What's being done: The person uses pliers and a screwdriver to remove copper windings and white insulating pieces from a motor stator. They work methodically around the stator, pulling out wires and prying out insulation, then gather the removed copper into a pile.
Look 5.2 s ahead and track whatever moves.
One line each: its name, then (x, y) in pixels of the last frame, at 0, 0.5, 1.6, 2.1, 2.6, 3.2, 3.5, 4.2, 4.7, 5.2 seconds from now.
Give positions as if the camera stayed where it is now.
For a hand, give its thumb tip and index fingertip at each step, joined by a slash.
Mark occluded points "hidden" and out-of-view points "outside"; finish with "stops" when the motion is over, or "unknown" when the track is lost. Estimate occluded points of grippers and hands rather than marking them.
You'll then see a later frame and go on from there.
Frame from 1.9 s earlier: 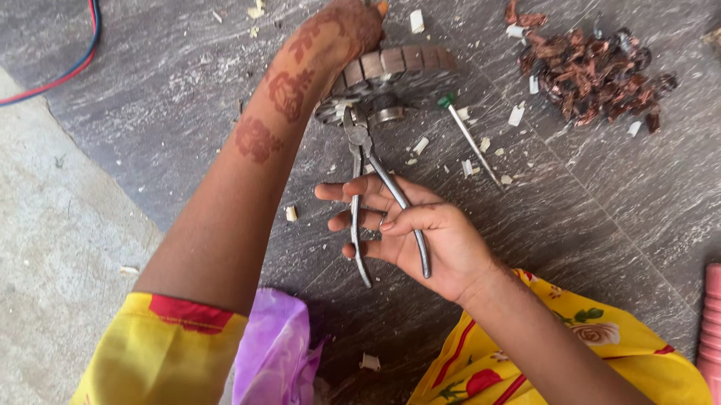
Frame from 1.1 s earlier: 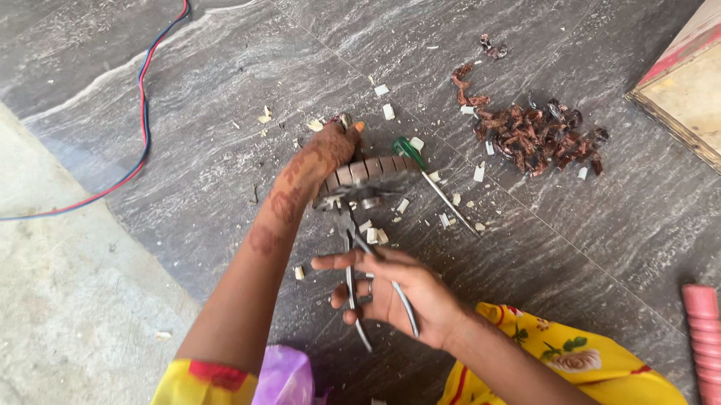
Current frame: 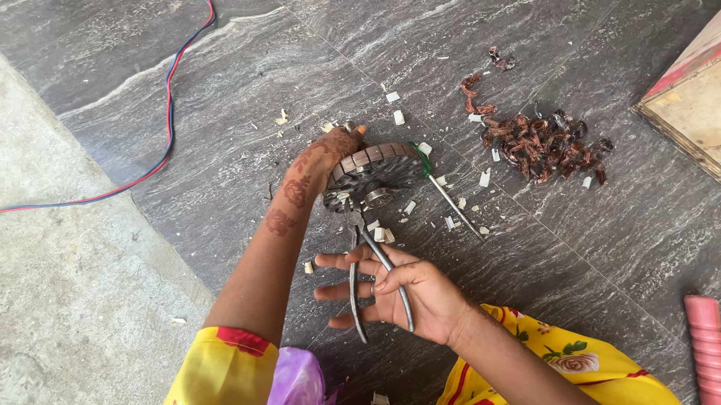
round metal motor stator: (373, 177) (372, 176) (408, 186) (412, 170) (275, 129) (349, 169) (364, 162) (343, 164) stops
steel pliers: (367, 254) (367, 245) (390, 252) (393, 240) (476, 149) (483, 148) (459, 179) (367, 228) (369, 237) (367, 237)
left hand: (364, 131)/(355, 156) (365, 127)/(366, 154) (399, 133)/(387, 141) (399, 135)/(384, 144) (250, 85)/(234, 89) (335, 134)/(324, 133) (342, 120)/(344, 146) (316, 142)/(329, 149) (316, 144)/(326, 148) (315, 142)/(325, 143)
right hand: (377, 285)/(347, 258) (374, 251)/(358, 263) (394, 250)/(392, 281) (392, 242)/(387, 270) (461, 163)/(461, 193) (477, 146)/(461, 155) (472, 151)/(459, 169) (378, 248)/(361, 252) (380, 245)/(356, 241) (374, 222)/(375, 255)

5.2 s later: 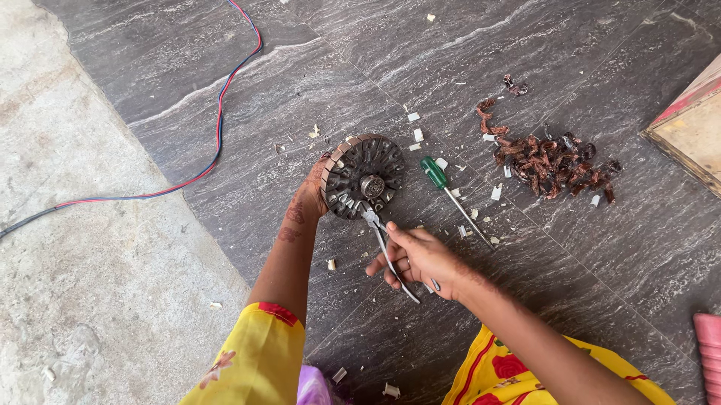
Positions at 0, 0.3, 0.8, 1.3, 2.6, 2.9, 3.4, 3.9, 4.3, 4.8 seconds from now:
round metal motor stator: (363, 177) (363, 176) (375, 163) (346, 170) (374, 172) (367, 172) (360, 175) (361, 185) (362, 191) (370, 192)
steel pliers: (385, 239) (382, 237) (397, 221) (443, 206) (476, 184) (428, 219) (405, 223) (420, 220) (432, 226) (436, 233)
white insulation piece: hidden (366, 207) (372, 197) (430, 156) hidden (478, 160) stops
left hand: (342, 155)/(351, 156) (339, 154)/(347, 157) (345, 140)/(361, 143) (328, 125)/(334, 146) (367, 141)/(361, 143) (363, 144)/(351, 148) (342, 141)/(352, 154) (353, 174)/(356, 176) (358, 183)/(362, 168) (363, 159)/(358, 164)
right hand: (393, 225)/(393, 255) (382, 227)/(390, 256) (399, 235)/(418, 243) (447, 194)/(443, 222) (483, 175)/(466, 197) (427, 208)/(411, 222) (413, 212)/(409, 234) (425, 203)/(436, 235) (436, 207)/(450, 238) (442, 215)/(452, 243)

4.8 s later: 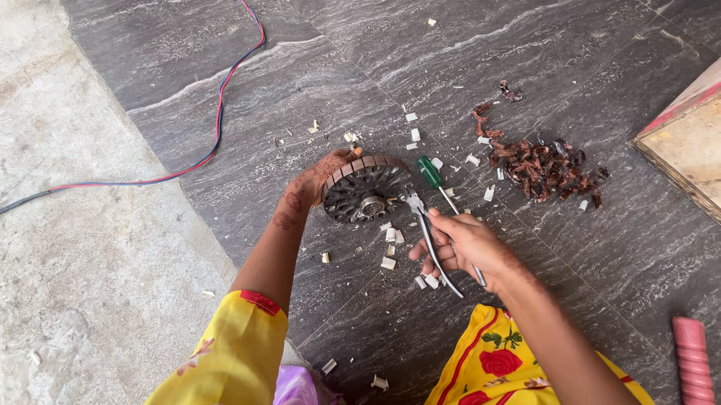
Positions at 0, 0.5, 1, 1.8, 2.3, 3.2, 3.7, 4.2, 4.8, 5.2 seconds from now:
round metal motor stator: (366, 189) (354, 187) (349, 186) (348, 186) (347, 186) (348, 188) (353, 189) (347, 176) (344, 180) (352, 179)
steel pliers: (429, 228) (437, 220) (425, 218) (404, 222) (414, 222) (410, 211) (401, 218) (470, 193) (422, 213) (413, 189)
white insulation piece: hidden hidden hidden hidden hidden (390, 182) (393, 178) (478, 137) hidden hidden
left hand: (361, 156)/(355, 161) (344, 196)/(352, 166) (337, 173)/(333, 169) (332, 163)/(337, 166) (342, 169)/(340, 168) (337, 165)/(339, 164) (328, 156)/(336, 160) (318, 153)/(330, 156) (327, 160)/(332, 161) (335, 145)/(348, 148)
right hand: (436, 211)/(445, 239) (448, 210)/(458, 246) (423, 227)/(406, 224) (417, 222)/(402, 229) (430, 202)/(434, 233) (412, 222)/(424, 225) (398, 223)/(399, 241) (465, 200)/(450, 216) (416, 235)/(407, 229) (410, 210)/(396, 200)

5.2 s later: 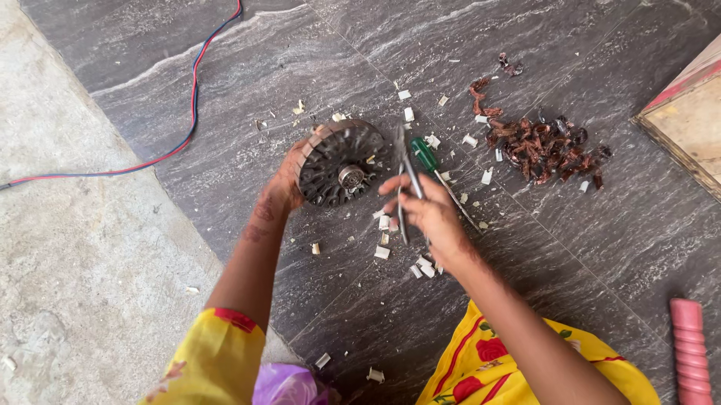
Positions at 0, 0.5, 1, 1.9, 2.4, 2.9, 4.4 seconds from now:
round metal motor stator: (341, 163) (388, 167) (395, 170) (394, 167) (395, 168) (394, 170) (356, 169)
steel pliers: (407, 174) (451, 166) (443, 168) (439, 163) (440, 164) (438, 165) (433, 206)
left hand: (322, 127)/(337, 129) (397, 123)/(382, 138) (413, 128)/(378, 133) (414, 128)/(395, 124) (410, 123)/(388, 119) (399, 121)/(376, 135) (390, 146)/(380, 131)
right hand: (404, 197)/(389, 186) (444, 173)/(435, 163) (437, 167)/(426, 163) (439, 167)/(423, 165) (440, 167)/(425, 169) (438, 165)/(421, 167) (427, 227)/(411, 211)

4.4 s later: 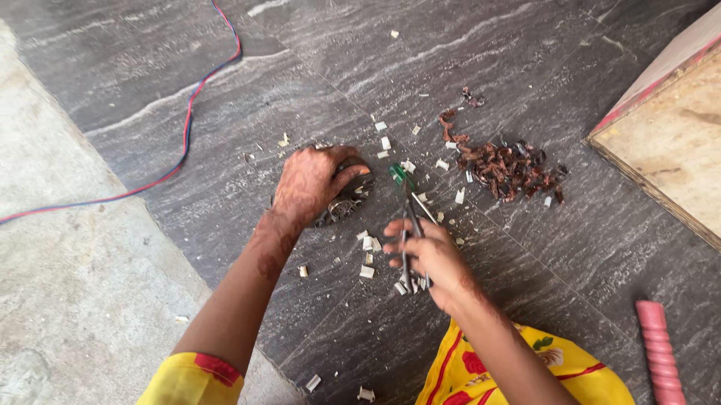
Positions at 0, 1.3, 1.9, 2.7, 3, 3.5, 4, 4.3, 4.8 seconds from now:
round metal motor stator: (338, 194) (343, 192) (337, 200) (336, 198) (334, 199) (334, 200) (344, 173) (345, 179) (349, 178)
steel pliers: (411, 225) (375, 248) (376, 244) (372, 239) (367, 237) (371, 230) (379, 212) (383, 215) (384, 216)
left hand: (368, 171)/(359, 159) (360, 186)/(344, 158) (361, 189)/(344, 175) (348, 183)/(334, 172) (343, 182)/(329, 171) (338, 179)/(323, 173) (360, 151)/(344, 139) (371, 155)/(352, 151) (378, 163)/(365, 161)
right hand: (407, 244)/(392, 230) (387, 271)/(358, 245) (394, 269)/(368, 246) (389, 268)/(368, 246) (389, 264)/(365, 245) (394, 257)/(368, 239) (398, 231)/(374, 214) (401, 234)/(375, 217) (403, 233)/(378, 221)

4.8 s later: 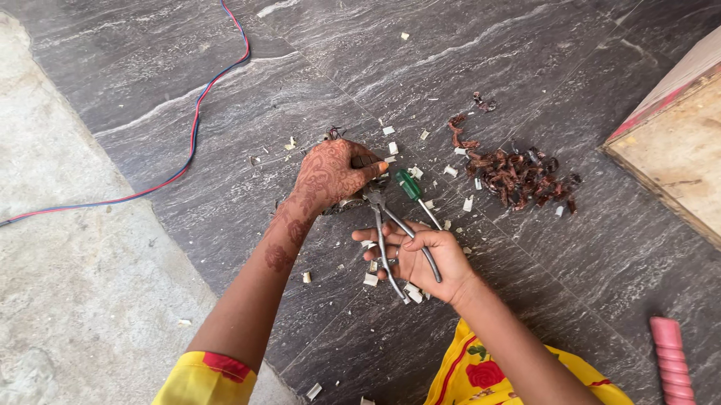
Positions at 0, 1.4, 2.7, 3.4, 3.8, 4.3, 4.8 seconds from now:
round metal motor stator: (355, 185) (370, 184) (369, 174) (317, 165) (351, 170) (362, 167) (362, 170)
steel pliers: (389, 226) (405, 219) (378, 218) (396, 238) (427, 205) (391, 212) (392, 212)
white insulation piece: hidden hidden hidden (394, 181) (438, 154) hidden hidden
left hand: (384, 171)/(371, 167) (397, 186)/(384, 176) (380, 167)/(367, 155) (301, 143)/(291, 140) (358, 174)/(351, 158) (374, 158)/(366, 144) (370, 162)/(365, 153)
right hand: (408, 244)/(382, 231) (400, 236)/(420, 243) (385, 218)/(380, 242) (410, 242)/(395, 263) (422, 222)/(410, 221) (398, 258)/(379, 234) (404, 254)/(384, 233)

